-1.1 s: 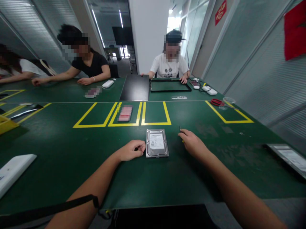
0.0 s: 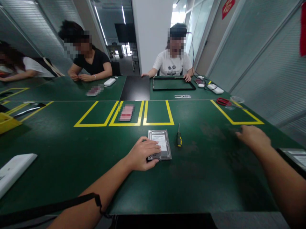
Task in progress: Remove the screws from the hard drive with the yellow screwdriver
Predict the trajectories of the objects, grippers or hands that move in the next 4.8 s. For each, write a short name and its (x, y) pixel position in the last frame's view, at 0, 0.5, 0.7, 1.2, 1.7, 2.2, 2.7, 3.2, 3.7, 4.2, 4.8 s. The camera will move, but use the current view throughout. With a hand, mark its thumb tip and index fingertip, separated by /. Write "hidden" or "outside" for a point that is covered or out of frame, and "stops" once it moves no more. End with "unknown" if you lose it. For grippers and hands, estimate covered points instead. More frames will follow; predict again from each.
small metal screw: hidden hidden hidden hidden hidden hidden (250, 136) (250, 136) (224, 134) (188, 130) (170, 141)

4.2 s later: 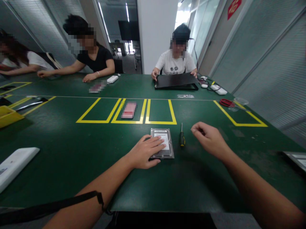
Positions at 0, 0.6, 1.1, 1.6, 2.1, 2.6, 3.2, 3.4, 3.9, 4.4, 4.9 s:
small metal screw: (191, 130) (173, 140) (169, 143) (168, 146) (170, 145) hidden hidden hidden hidden hidden hidden
left hand: (158, 161)/(167, 146) (156, 162)/(165, 147) (162, 155)/(163, 147) (167, 148)/(167, 146) (170, 147)/(168, 148) (160, 144)/(163, 146) (168, 148)/(168, 149) (172, 156)/(171, 157) (171, 158)/(171, 159) (172, 158)/(171, 159) (172, 160)/(171, 155)
right hand: (193, 130)/(194, 134) (174, 139)/(175, 144) (171, 143)/(171, 147) (168, 145)/(168, 148) (170, 145)/(170, 148) (177, 140)/(177, 139) (181, 142)/(183, 137) stops

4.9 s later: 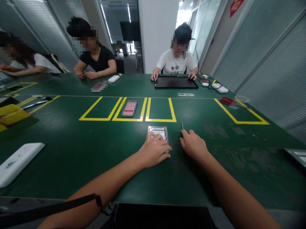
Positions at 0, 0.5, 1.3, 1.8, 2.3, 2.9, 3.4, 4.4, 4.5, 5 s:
yellow and black screwdriver: (183, 134) (191, 126) (184, 135) (184, 137) (183, 137) (181, 139) (180, 139) stops
left hand: (170, 155)/(170, 150) (166, 156)/(167, 152) stops
right hand: (182, 137)/(183, 133) (190, 126)/(192, 122) (183, 137)/(187, 124) (181, 138)/(184, 127) (180, 139)/(183, 128) (181, 141)/(184, 129) (184, 137)/(184, 131) (181, 141)/(182, 134) stops

